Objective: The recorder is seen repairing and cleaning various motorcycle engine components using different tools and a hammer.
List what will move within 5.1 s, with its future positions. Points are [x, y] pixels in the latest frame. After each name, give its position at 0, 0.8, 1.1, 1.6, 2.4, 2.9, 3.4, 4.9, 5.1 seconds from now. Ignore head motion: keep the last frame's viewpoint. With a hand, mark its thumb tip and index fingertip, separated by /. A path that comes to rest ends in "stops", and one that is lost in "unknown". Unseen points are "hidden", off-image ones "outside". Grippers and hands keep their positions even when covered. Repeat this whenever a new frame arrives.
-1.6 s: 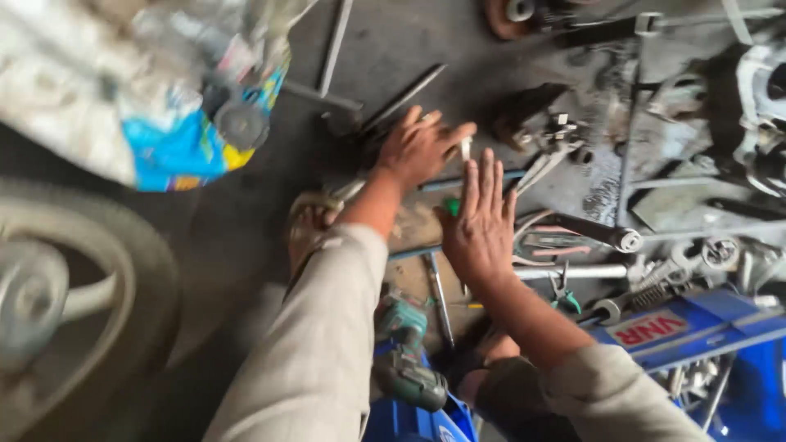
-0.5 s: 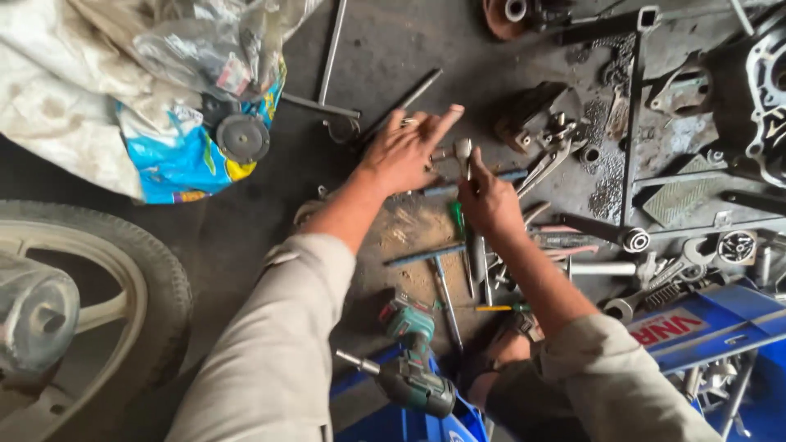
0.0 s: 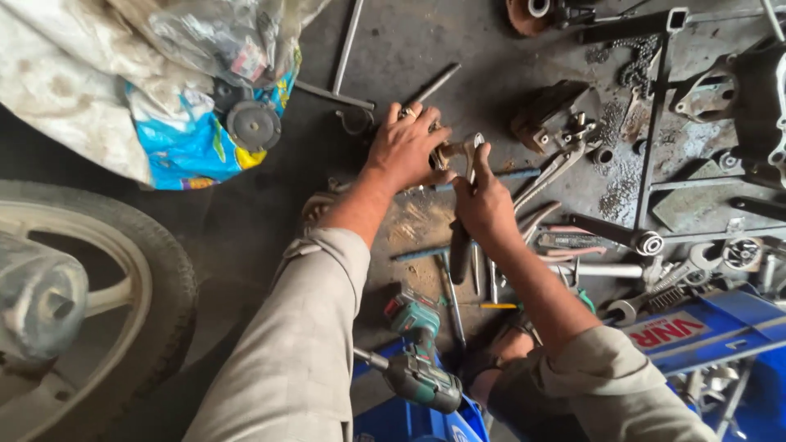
ratchet wrench with black grip: [467, 206] [479, 189] [467, 176] [468, 176] [463, 176] [464, 174] [470, 176] stops
steel socket: [453, 150] [457, 144] [433, 144] [434, 142] [431, 146] [430, 143] [430, 140] hidden hidden
brown finned cylinder head: [420, 155] [416, 151] [412, 169] [413, 170] [400, 176] [399, 175] [389, 172] stops
left hand: [452, 176]/[451, 123] [457, 176]/[447, 134] [453, 178]/[423, 148] [455, 171]/[417, 139] [448, 172]/[416, 139] [450, 167]/[415, 134] [448, 159]/[416, 128] [464, 119]/[448, 125] [458, 121]/[446, 125]
right hand: [457, 176]/[479, 148] [473, 178]/[502, 137] [469, 177]/[465, 122] [460, 171]/[460, 120] [450, 170]/[456, 120] [457, 172]/[461, 119] [463, 201]/[480, 156] [452, 205]/[473, 187] [466, 201]/[480, 190]

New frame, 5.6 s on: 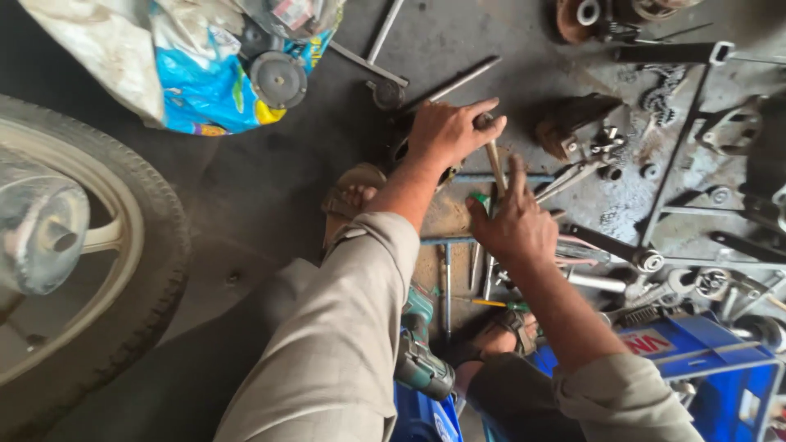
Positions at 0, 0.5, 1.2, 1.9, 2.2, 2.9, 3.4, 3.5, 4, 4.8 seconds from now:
ratchet wrench with black grip: [499, 179] [494, 175] [499, 183] [481, 183] [495, 177] [500, 183] [493, 168] [503, 169] [585, 271] [637, 366]
steel socket: hidden hidden hidden hidden hidden [473, 143] [474, 134] [474, 132] [532, 198] [592, 276]
brown finned cylinder head: [430, 160] [430, 160] [430, 160] [430, 160] [430, 160] [449, 167] [439, 166] [436, 170] [433, 162] [452, 180]
left hand: [503, 118]/[477, 118] [491, 123]/[481, 124] [481, 131]/[477, 129] [478, 107]/[471, 108] [477, 106]/[469, 112] [474, 89]/[467, 97] [478, 104]/[464, 112] [475, 109]/[474, 96] [469, 92]/[455, 106] [413, 93]/[422, 70]
right hand: [476, 198]/[514, 166] [437, 218]/[489, 150] [503, 216]/[529, 186] [470, 209]/[489, 176] [498, 204]/[503, 170] [477, 221]/[496, 201] [492, 164]/[486, 180] [502, 158]/[501, 166] [613, 298]/[589, 297] [653, 398]/[630, 396]

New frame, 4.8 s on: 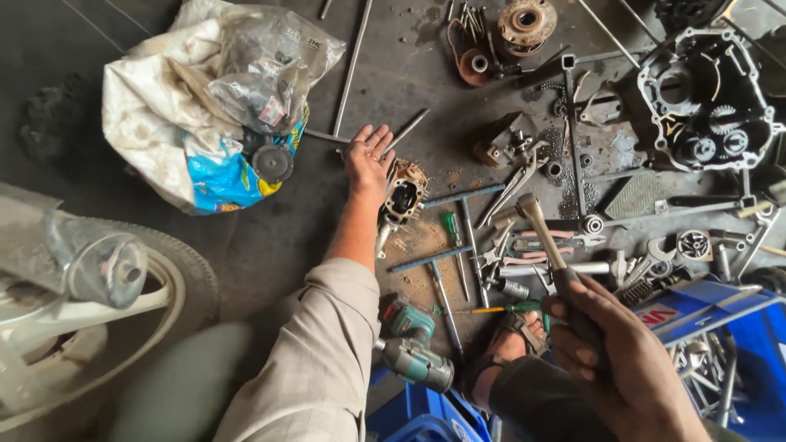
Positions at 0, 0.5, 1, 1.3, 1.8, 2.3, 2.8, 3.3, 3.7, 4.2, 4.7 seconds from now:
ratchet wrench with black grip: [560, 270] [568, 280] [598, 278] [615, 264] [610, 271] [574, 302] [599, 290] [664, 311] [606, 357] [556, 377] [559, 356]
steel socket: [505, 216] [532, 248] [577, 261] [607, 240] [666, 212] [615, 256] [664, 244] outside [688, 332] [533, 383] [505, 356]
small steel pin: hidden hidden hidden hidden outside [496, 428] [505, 373] hidden hidden hidden hidden
left hand: [367, 142]/[371, 125] [400, 174]/[388, 147] [397, 186]/[380, 165] [431, 215]/[433, 153] outside [425, 396]/[477, 349] [457, 351]/[465, 304] [448, 339]/[446, 319] [400, 304]/[403, 292] [559, 440]/[554, 356] [539, 393]/[519, 317]
right hand: [578, 289]/[565, 296] [595, 311]/[591, 322] [632, 316]/[623, 322] [650, 336]/[639, 347] [584, 370]/[591, 373] [524, 412]/[545, 403] [533, 392]/[574, 392] [584, 399]/[623, 395] outside/[671, 313] [654, 406]/[534, 361] [646, 367]/[567, 377]

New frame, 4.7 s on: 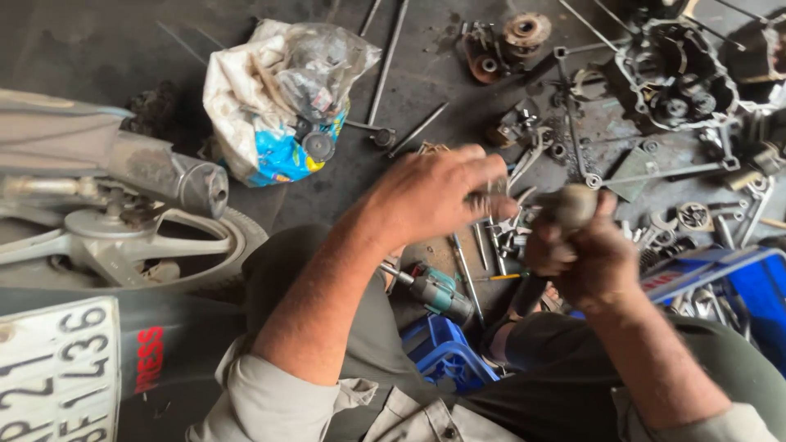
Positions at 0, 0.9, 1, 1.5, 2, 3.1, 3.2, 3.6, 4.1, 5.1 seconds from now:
ratchet wrench with black grip: [550, 252] [475, 265] [472, 269] [466, 268] stops
steel socket: [489, 203] [466, 169] [464, 163] [453, 137] [514, 186] [544, 132] [543, 135] [543, 135] [589, 136] [618, 134]
left hand: [515, 219]/[499, 176] [479, 177]/[450, 176] [477, 145]/[456, 173] [454, 101]/[468, 148] [512, 179]/[502, 213] [354, 158]/[348, 153] [352, 161]/[348, 157] [349, 152]/[338, 151] [415, 253]/[413, 236] [422, 242]/[435, 236]
right hand: [600, 202]/[546, 234] [449, 254]/[469, 253] [447, 258]/[461, 257] [448, 214]/[448, 218] [495, 210]/[493, 174] [543, 145]/[556, 125] [543, 147]/[554, 127] [539, 144]/[554, 126] [580, 137]/[603, 124] [610, 141]/[634, 124]

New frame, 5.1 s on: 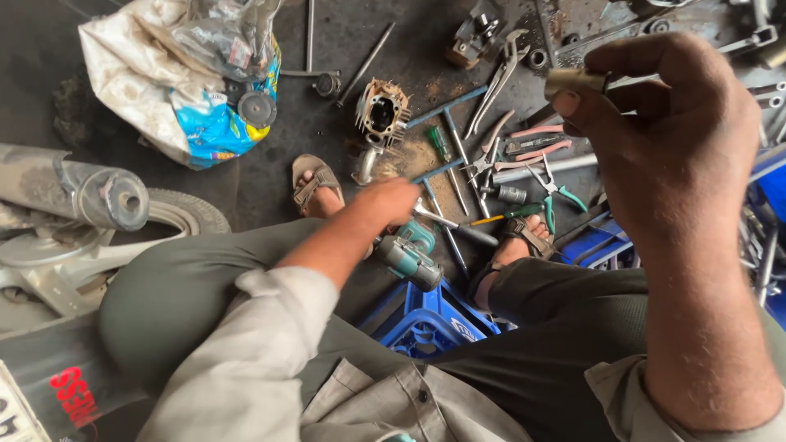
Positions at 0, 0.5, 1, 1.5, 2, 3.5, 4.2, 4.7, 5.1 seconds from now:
steel socket: [575, 83] [566, 72] [544, 111] [487, 138] [423, 74] [357, 42] hidden hidden hidden
brown finned cylinder head: [383, 112] [383, 112] [383, 112] [383, 112] [383, 112] [383, 112] [390, 96] [376, 90] [416, 69]
steel hammer with pipe handle: [565, 165] [565, 165] [565, 165] [565, 165] [565, 165] hidden [600, 32] [541, 62] [529, 64]
small steel pin: hidden [462, 223] [479, 229] stops
left hand: [400, 211]/[414, 200] [452, 210]/[455, 208] [504, 157]/[488, 99] [490, 165]/[474, 119] [438, 76]/[425, 43] [382, 28]/[370, 60] [414, 120]/[355, 75] [396, 111]/[346, 67] [409, 121]/[370, 17]
right hand: [564, 95]/[595, 67] [559, 83]/[587, 53] [535, 116]/[556, 85] [567, 117]/[570, 83] [663, 155]/[655, 162] unknown

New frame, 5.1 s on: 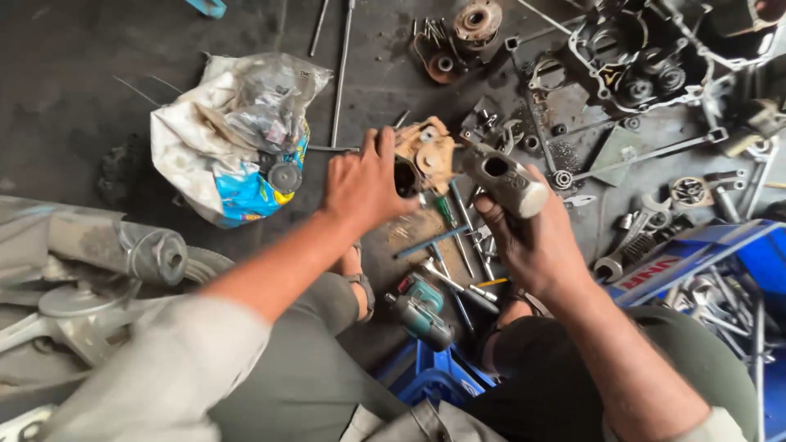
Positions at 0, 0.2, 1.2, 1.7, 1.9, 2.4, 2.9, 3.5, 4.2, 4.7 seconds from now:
brown finned cylinder head: [418, 160] [428, 196] [418, 193] [411, 197] [412, 196] [414, 204] [400, 195] [404, 183] [405, 206] [407, 198]
steel hammer with pipe handle: [506, 182] [512, 246] outside [433, 364] [444, 366] outside [424, 329] [535, 373] [484, 299] [514, 354]
left hand: [412, 205]/[380, 127] [423, 250]/[374, 156] [423, 242]/[370, 178] [419, 242]/[363, 169] [410, 237]/[377, 167] [428, 269]/[385, 165] [410, 246]/[376, 151] [411, 238]/[376, 151] [415, 252]/[385, 160] [414, 236]/[368, 150]
right hand: [481, 205]/[493, 180] [489, 244]/[521, 183] [623, 237]/[571, 239] [469, 290]/[504, 233] [472, 280]/[491, 238] [530, 279]/[543, 257] [485, 247]/[494, 231] [535, 238]/[524, 246] [502, 233]/[504, 231] [573, 226]/[518, 234]

